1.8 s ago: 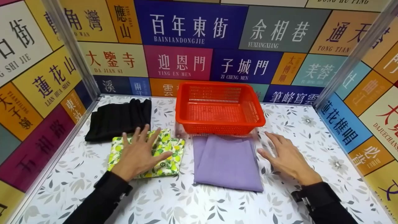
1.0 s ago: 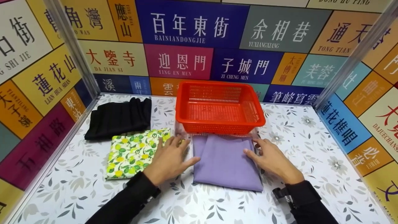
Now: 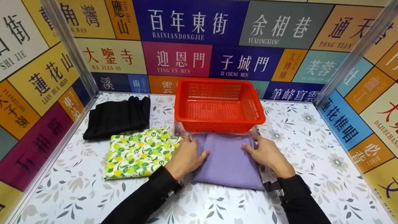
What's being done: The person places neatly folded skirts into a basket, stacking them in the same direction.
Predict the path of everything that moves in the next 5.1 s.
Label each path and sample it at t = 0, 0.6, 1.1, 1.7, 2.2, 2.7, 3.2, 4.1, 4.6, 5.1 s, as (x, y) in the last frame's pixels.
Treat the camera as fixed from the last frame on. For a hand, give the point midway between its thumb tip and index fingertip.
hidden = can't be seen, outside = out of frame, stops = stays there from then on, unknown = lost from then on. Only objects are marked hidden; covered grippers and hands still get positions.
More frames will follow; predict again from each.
folded purple skirt: (226, 160) (226, 160) (227, 160) (227, 161) (228, 160) (226, 160) (226, 159) (227, 154) (226, 148) (226, 135)
left hand: (206, 145) (206, 147) (211, 148) (211, 153) (215, 152) (215, 152) (216, 150) (214, 145) (212, 138) (212, 125)
right hand: (251, 138) (250, 145) (250, 148) (245, 147) (243, 146) (244, 143) (244, 143) (246, 139) (246, 133) (247, 120)

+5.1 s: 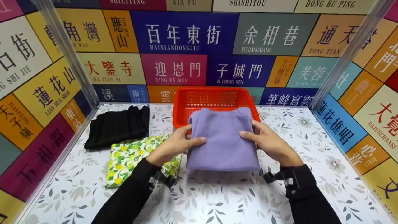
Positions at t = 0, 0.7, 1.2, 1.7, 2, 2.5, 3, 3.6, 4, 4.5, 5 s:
folded purple skirt: (222, 140) (218, 120) (215, 113) (213, 103) (211, 100) (211, 107) (212, 114) stops
left hand: (208, 130) (204, 110) (202, 102) (199, 96) (199, 96) (199, 102) (200, 104) (203, 107) (200, 111) (193, 116) (185, 125)
right hand: (242, 125) (237, 107) (236, 102) (233, 93) (232, 92) (232, 101) (234, 107) (230, 108) (228, 111) (221, 117) (216, 125)

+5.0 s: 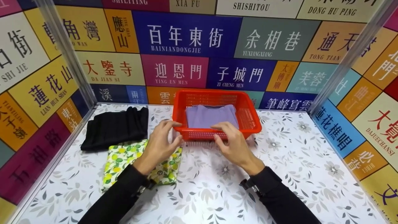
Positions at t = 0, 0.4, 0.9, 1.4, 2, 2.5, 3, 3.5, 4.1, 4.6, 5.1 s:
folded lemon-print skirt: (142, 164) (142, 164) (142, 164) (142, 164) (144, 164) (153, 164) (166, 163) (173, 164) (185, 168) (194, 169) (206, 168)
left hand: (185, 128) (173, 132) (156, 137) (137, 139) (129, 156) (139, 155) (148, 148) (155, 154) (166, 158) (178, 155) (191, 154)
right hand: (217, 129) (210, 136) (197, 145) (188, 150) (181, 157) (183, 156) (192, 150) (199, 152) (203, 160) (211, 160) (220, 157)

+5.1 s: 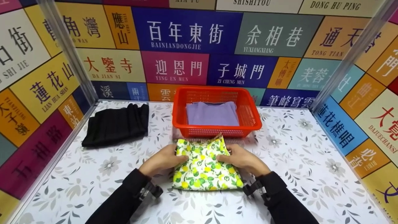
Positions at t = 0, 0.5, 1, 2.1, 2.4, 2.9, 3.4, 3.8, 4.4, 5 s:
folded lemon-print skirt: (205, 165) (209, 166) (211, 164) (210, 154) (211, 153) (211, 146) (213, 124) (214, 113) (213, 98) (210, 108)
left hand: (191, 150) (194, 158) (195, 153) (192, 139) (192, 139) (192, 133) (195, 112) (197, 101) (196, 94) (195, 102)
right hand: (220, 154) (226, 154) (229, 152) (229, 140) (229, 139) (230, 131) (234, 111) (236, 101) (234, 89) (230, 100)

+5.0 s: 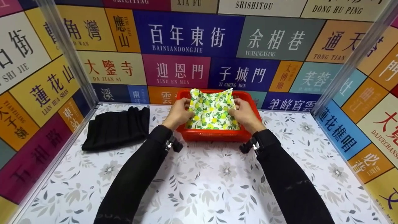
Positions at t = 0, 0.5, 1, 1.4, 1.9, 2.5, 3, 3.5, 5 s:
folded black pleated skirt: (118, 128) (118, 128) (118, 128) (118, 128) (118, 128) (118, 128) (118, 129) (126, 134) (143, 149)
left hand: (196, 105) (194, 105) (190, 108) (179, 112) (160, 116) (131, 120) (123, 127) (129, 131) (127, 139)
right hand: (232, 104) (236, 107) (237, 111) (234, 117) (226, 124) (214, 131) (200, 139) (185, 149) (172, 145)

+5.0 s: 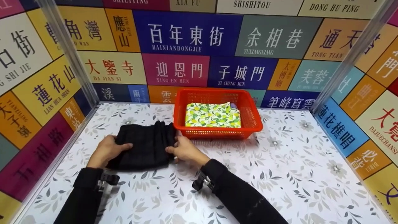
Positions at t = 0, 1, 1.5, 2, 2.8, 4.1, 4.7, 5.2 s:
folded black pleated skirt: (144, 146) (164, 162) (177, 163) (190, 163) (203, 163) (208, 155) (208, 141) (211, 120)
left hand: (128, 137) (152, 156) (166, 158) (179, 157) (190, 157) (193, 148) (191, 134) (194, 115)
right hand: (172, 143) (189, 157) (200, 157) (211, 156) (224, 154) (229, 146) (230, 133) (233, 111)

